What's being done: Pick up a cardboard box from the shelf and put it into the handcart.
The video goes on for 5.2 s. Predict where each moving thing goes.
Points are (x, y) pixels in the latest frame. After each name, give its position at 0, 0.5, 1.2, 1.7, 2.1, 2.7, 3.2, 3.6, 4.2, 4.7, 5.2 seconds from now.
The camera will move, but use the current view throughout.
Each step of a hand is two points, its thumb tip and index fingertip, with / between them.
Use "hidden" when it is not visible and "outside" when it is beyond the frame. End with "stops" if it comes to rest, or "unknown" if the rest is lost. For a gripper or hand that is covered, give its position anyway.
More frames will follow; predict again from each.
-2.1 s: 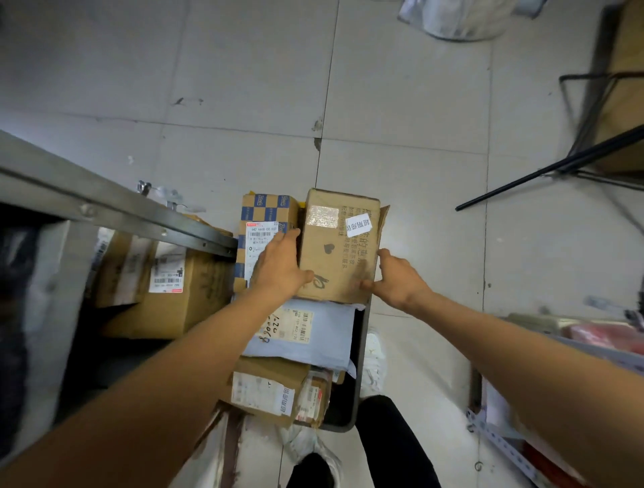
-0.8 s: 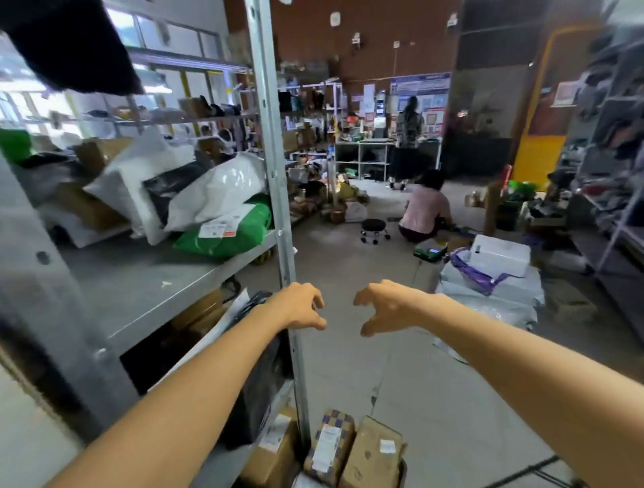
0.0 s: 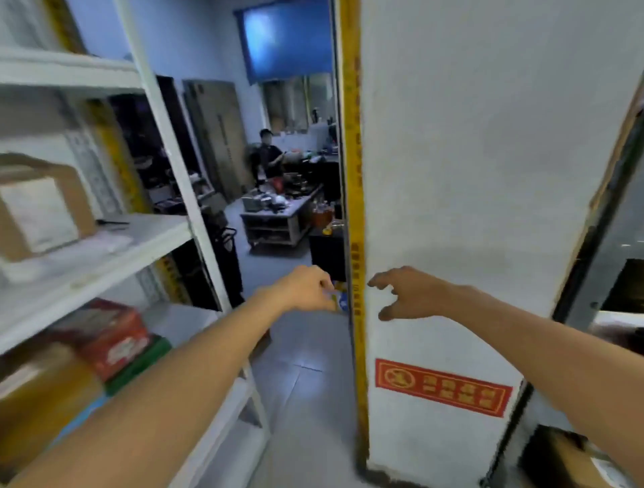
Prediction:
brown cardboard box with X-marked label: (40, 206) (40, 206) (40, 206) (40, 206) (20, 210) (12, 207) (58, 191) (144, 233) (340, 301) (573, 412) outside
left hand: (336, 308)/(331, 295) outside outside outside outside outside (28, 207)/outside (98, 260)/(77, 206) (305, 339)/(299, 264) (533, 424)/(535, 328) outside
right hand: (379, 314)/(373, 286) (83, 376)/(66, 349) (93, 267)/(71, 243) (92, 226)/(78, 207) (62, 205)/(59, 185) (29, 196)/(16, 174) (72, 198)/(72, 156) (143, 253)/(141, 203) (356, 346)/(369, 277) (595, 486)/(641, 414) outside

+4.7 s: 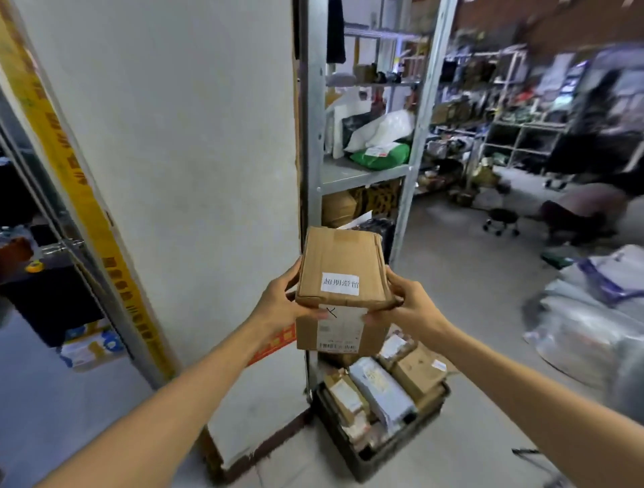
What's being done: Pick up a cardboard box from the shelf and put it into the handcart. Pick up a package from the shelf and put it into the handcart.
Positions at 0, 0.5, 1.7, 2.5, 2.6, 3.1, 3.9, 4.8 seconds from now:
brown cardboard box with X-marked label: (343, 290) (431, 258) (388, 329) (376, 351) (375, 351) (375, 347) (373, 342) (373, 342)
left hand: (330, 311)/(307, 253) (412, 277)/(406, 237) (376, 335)/(379, 319) (360, 358)/(364, 343) (359, 358)/(363, 343) (365, 354)/(369, 339) (439, 255)/(445, 250) (387, 224)/(388, 217)
right hand: (364, 320)/(365, 272) (445, 282)/(448, 249) (387, 347)/(403, 343) (368, 370)/(384, 367) (369, 370)/(384, 366) (376, 369)/(387, 366) (476, 267)/(486, 261) (405, 220)/(406, 211)

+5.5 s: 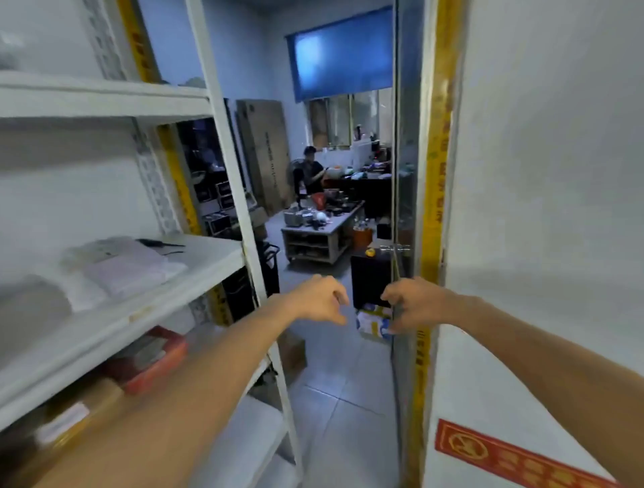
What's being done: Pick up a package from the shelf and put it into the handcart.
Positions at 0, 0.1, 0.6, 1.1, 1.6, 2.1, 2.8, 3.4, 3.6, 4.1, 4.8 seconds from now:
white bubble mailer: (113, 270) (113, 270) (113, 270) (113, 270) (111, 269) (110, 273) (97, 257) (171, 276) (236, 283) (422, 310) outside
left hand: (347, 322)/(348, 305) (290, 332)/(289, 313) (188, 322)/(184, 306) (106, 302)/(98, 293) (89, 280)/(64, 277) (96, 282)/(57, 290) (76, 298)/(32, 257) (139, 331)/(126, 269) (203, 337)/(192, 271) (371, 339)/(381, 272) outside
right hand: (389, 328)/(389, 305) (333, 332)/(327, 299) (242, 317)/(225, 290) (186, 282)/(171, 260) (156, 271)/(151, 256) (131, 265)/(134, 257) (136, 275)/(123, 228) (208, 307)/(208, 247) (269, 319)/(272, 258) (454, 339)/(491, 288) unknown

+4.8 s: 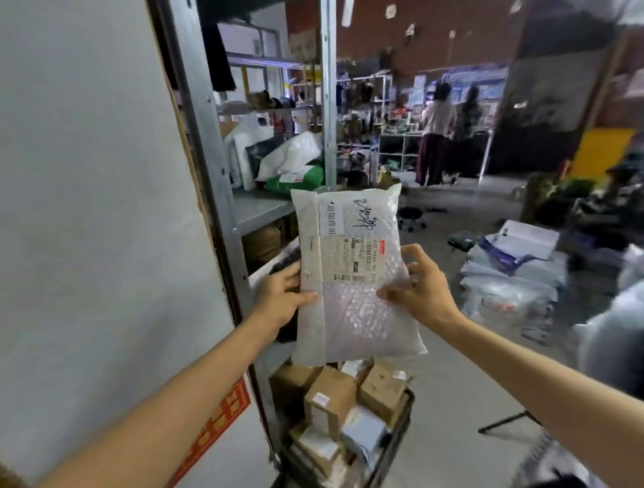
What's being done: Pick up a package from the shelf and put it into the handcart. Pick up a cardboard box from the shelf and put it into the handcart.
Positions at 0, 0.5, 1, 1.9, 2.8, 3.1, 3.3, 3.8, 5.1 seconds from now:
white bubble mailer: (354, 275) (391, 269) (389, 333) (369, 434) (368, 424) (368, 417) (367, 418) (367, 418) hidden
left hand: (316, 296)/(309, 260) (361, 279)/(365, 257) (364, 339)/(369, 322) (352, 435)/(354, 416) (349, 437)/(352, 410) (354, 431)/(360, 408) (359, 419)/(365, 403) (376, 308)/(382, 301) (269, 269)/(270, 259)
right hand: (381, 293)/(394, 263) (404, 284)/(423, 264) (396, 345)/(411, 331) (376, 453)/(389, 440) (372, 446)/(386, 437) (373, 441)/(388, 434) (375, 435)/(387, 426) (405, 330)/(406, 316) (302, 260)/(295, 248)

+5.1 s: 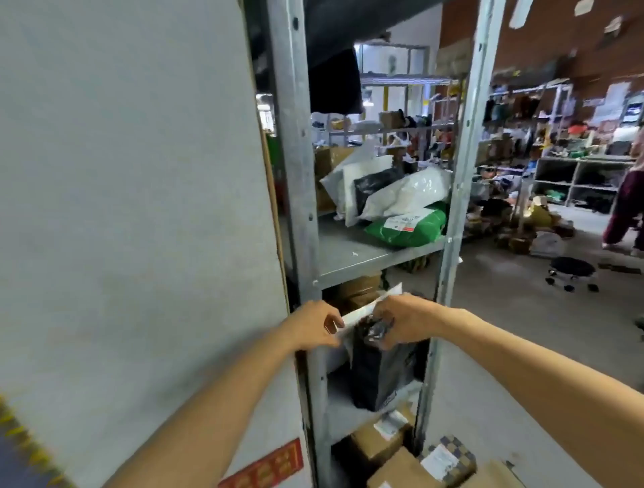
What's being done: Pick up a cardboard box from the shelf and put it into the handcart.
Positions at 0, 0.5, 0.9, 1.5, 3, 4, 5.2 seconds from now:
left hand: (336, 346)/(342, 329) outside unknown
right hand: (380, 349)/(376, 324) outside unknown

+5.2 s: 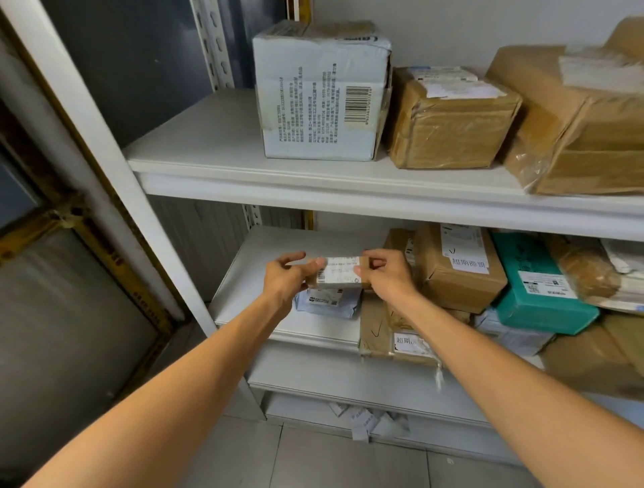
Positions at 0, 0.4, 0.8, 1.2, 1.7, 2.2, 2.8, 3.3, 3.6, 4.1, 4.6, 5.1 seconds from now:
small box with orange tape: (339, 272) (330, 270) (331, 277) (331, 264) (289, 264) (267, 284) (258, 283) stops
small pale blue mailer: (328, 301) (328, 301) (328, 301) (328, 301) (328, 301) (328, 301) (332, 287) (333, 291) (334, 282) (332, 274) (333, 268) (329, 263)
left hand: (322, 264)/(308, 260) (314, 288)/(306, 256) (301, 248)/(309, 279) (314, 275)/(304, 263) (278, 276)/(266, 275) (261, 305)/(247, 286) (313, 293)/(307, 277) (322, 292)/(311, 280) (319, 272)/(311, 268) (314, 275)/(297, 262) (312, 280)/(310, 268) (291, 263)/(302, 268)
right hand: (358, 269)/(365, 253) (357, 287)/(357, 268) (345, 270)/(350, 248) (342, 248)/(358, 264) (313, 274)/(309, 261) (289, 305)/(285, 288) (362, 294)/(362, 277) (344, 301)/(356, 290) (344, 283)/(357, 275) (342, 278)/(356, 265) (355, 279)/(356, 271) (366, 255)/(354, 265)

